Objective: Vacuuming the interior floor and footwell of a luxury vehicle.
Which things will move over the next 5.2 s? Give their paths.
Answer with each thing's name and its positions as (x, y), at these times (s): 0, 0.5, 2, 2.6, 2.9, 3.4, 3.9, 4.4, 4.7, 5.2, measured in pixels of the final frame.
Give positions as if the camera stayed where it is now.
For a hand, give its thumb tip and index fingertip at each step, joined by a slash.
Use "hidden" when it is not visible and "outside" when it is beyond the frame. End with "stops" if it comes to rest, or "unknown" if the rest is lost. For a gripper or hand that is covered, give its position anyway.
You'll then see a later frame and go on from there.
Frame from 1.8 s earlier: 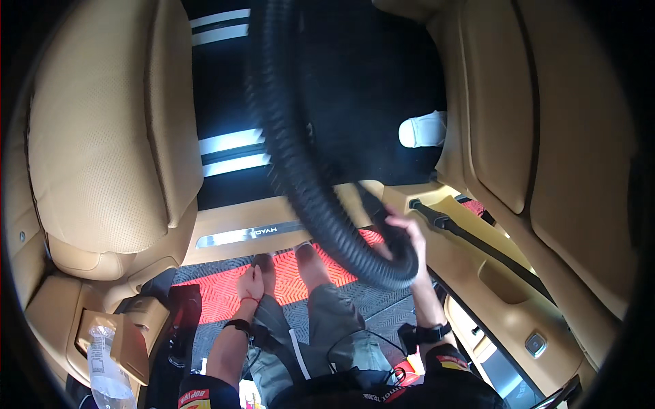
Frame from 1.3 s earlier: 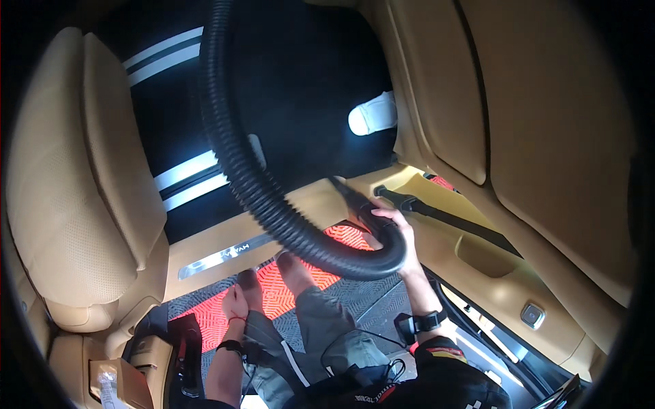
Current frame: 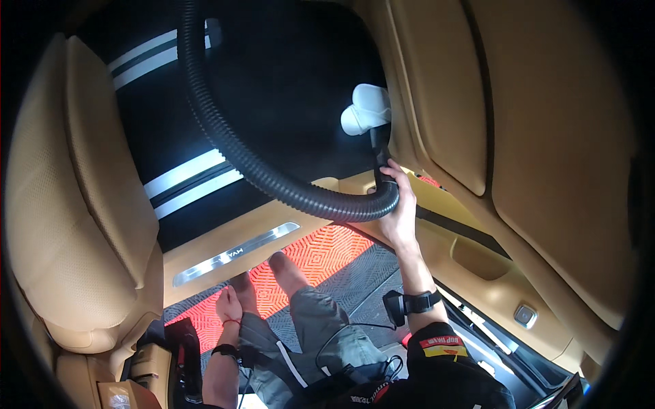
black ribbed vacuum hose with nozzle: (386, 186) (386, 154) (384, 144) (388, 141) (396, 161) (316, 234) (305, 223) (336, 116) (349, 99) (343, 96)
pair of white slippers: (365, 109) (363, 107) (375, 73) stops
left hand: (231, 286)/(232, 294) (230, 286)/(231, 294) (231, 286)/(232, 296) (231, 285)/(232, 297) (229, 286)/(231, 298) (286, 246)/(302, 237) (316, 226)/(315, 201) (344, 100)/(345, 103) (352, 75)/(357, 88) (346, 75)/(345, 78)
right hand: (375, 190)/(384, 167) (378, 164)/(379, 138) (362, 145)/(377, 126) (361, 145)/(378, 122) (367, 163)/(385, 141) (311, 259)/(320, 227) (323, 295)/(325, 273) (307, 320)/(304, 299) stops

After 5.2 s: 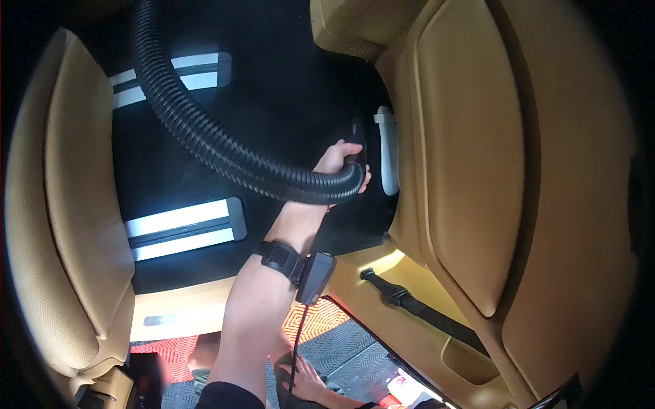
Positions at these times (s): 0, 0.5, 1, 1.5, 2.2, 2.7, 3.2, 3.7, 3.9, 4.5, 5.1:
black ribbed vacuum hose with nozzle: (353, 172) (310, 189) (293, 232) (265, 221) (230, 242) (254, 250) (273, 230) (281, 192) (335, 144) (383, 177) (233, 144)
left hand: (361, 148)/(358, 151) (314, 162)/(310, 159) (293, 196)/(274, 157) (265, 181)/(257, 130) (227, 187)/(217, 138) (231, 194)/(212, 146) (265, 179)/(246, 140) (242, 175)/(237, 176) (73, 37)/(72, 35) unknown
right hand: (283, 385)/(282, 364) (282, 381)/(280, 362) (280, 379)/(277, 361) (285, 375)/(283, 358) (288, 369)/(285, 352) (288, 368)/(284, 352) (282, 354)/(289, 326) (276, 210)/(293, 175) (299, 155)/(319, 136) (336, 169)/(354, 139) (211, 159)/(215, 115)

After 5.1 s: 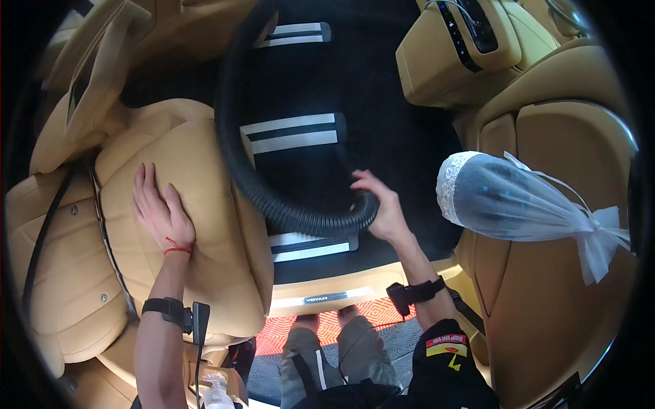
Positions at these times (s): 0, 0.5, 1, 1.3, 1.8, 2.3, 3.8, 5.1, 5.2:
black ribbed vacuum hose with nozzle: (365, 207) (371, 264) (408, 284) (398, 308) (410, 294) (395, 314) (417, 309) (403, 307) (395, 312)
left hand: (166, 187)/(149, 164) (159, 187)/(141, 166) (161, 180)/(145, 160) (162, 174)/(147, 153) (156, 164)/(142, 145) unknown
right hand: (351, 214)/(354, 189) (359, 256)/(364, 239) (388, 283)/(400, 272) (383, 299)/(394, 287) (396, 294)/(408, 284) (382, 312)/(395, 298) (401, 311)/(415, 297) (396, 303)/(411, 295) (385, 309)/(401, 301)

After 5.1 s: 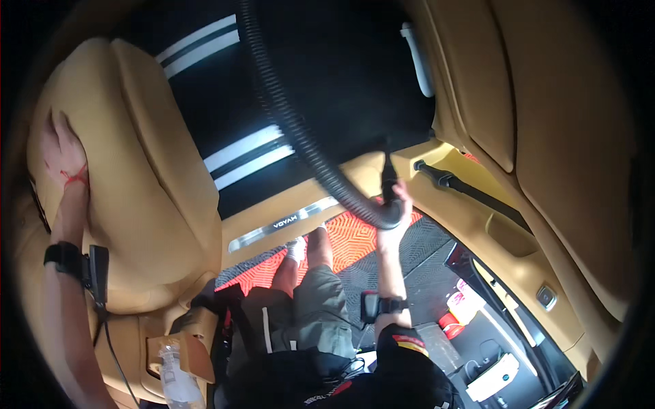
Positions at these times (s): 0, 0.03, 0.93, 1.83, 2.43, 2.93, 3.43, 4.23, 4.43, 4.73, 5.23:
black ribbed vacuum hose with nozzle: (391, 202) (383, 211) (377, 205) (387, 206) (390, 192) (325, 203) (352, 178) (319, 158) (350, 141) (339, 140) (366, 44)
right hand: (380, 199)/(397, 186) (369, 209)/(386, 194) (359, 203)/(371, 181) (371, 214)/(374, 189) (371, 196)/(381, 172) (321, 209)/(318, 180) (326, 177)/(331, 150) (304, 170)/(310, 137) (323, 142)/(335, 112) (326, 153)/(325, 119) (335, 75)/(343, 50)

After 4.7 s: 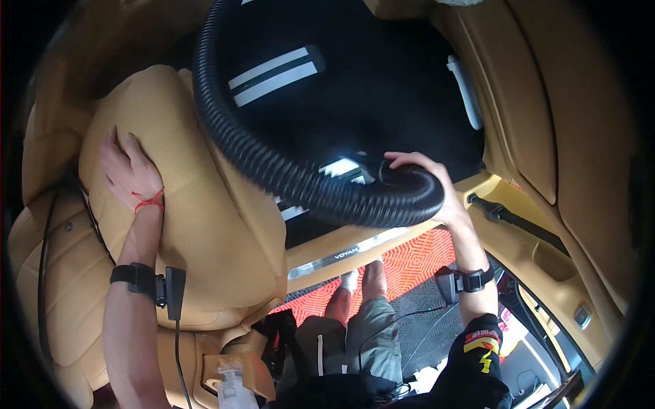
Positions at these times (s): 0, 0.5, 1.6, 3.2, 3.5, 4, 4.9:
black ribbed vacuum hose with nozzle: (407, 181) (428, 89) (408, 141) (421, 273) (353, 308) (436, 276) (442, 286)
left hand: (127, 136)/(111, 126) (125, 129)/(109, 121) (123, 125)/(107, 119) (115, 119)/(103, 113) (119, 117)/(109, 109) (112, 119)/(102, 112) (109, 118)/(100, 113)
right hand: (396, 192)/(395, 161) (402, 119)/(407, 94) (399, 153)/(393, 124) (406, 273)/(418, 255) (341, 313)/(346, 294) (426, 274)/(435, 260) (430, 282)/(442, 271)

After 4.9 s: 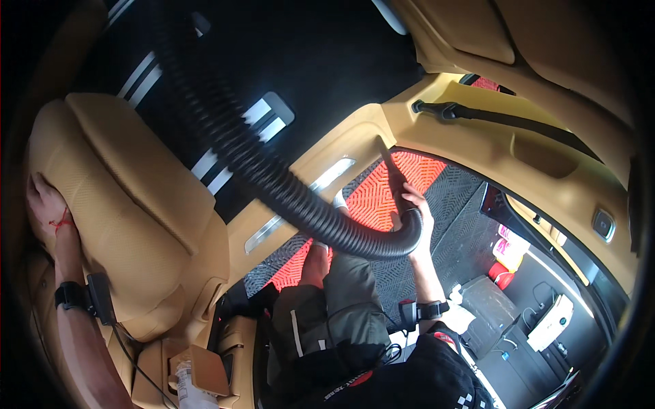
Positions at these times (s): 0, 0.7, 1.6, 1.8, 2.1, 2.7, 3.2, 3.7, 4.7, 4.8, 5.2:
black ribbed vacuum hose with nozzle: (409, 217) (415, 196) (342, 245) (358, 253) (284, 276) (410, 210) (350, 150) (253, 83) (219, 116) (234, 168) (172, 118)
left hand: (36, 172)/(31, 171) (35, 172)/(30, 172) (31, 170)/(28, 170) (37, 165)/(31, 167) (37, 164)/(30, 166) (38, 164)/(30, 167) (46, 167)/(35, 171) (54, 174)/(40, 175) (58, 178)/(42, 177) stops
right hand: (392, 215)/(403, 199) (400, 198)/(412, 180) (333, 266)/(331, 246) (325, 266)/(324, 250) (274, 289)/(269, 270) (385, 217)/(397, 191) (347, 162)/(350, 134) (237, 98)/(237, 61) (220, 136)/(202, 112) (229, 179)/(209, 157) (174, 135)/(155, 115)

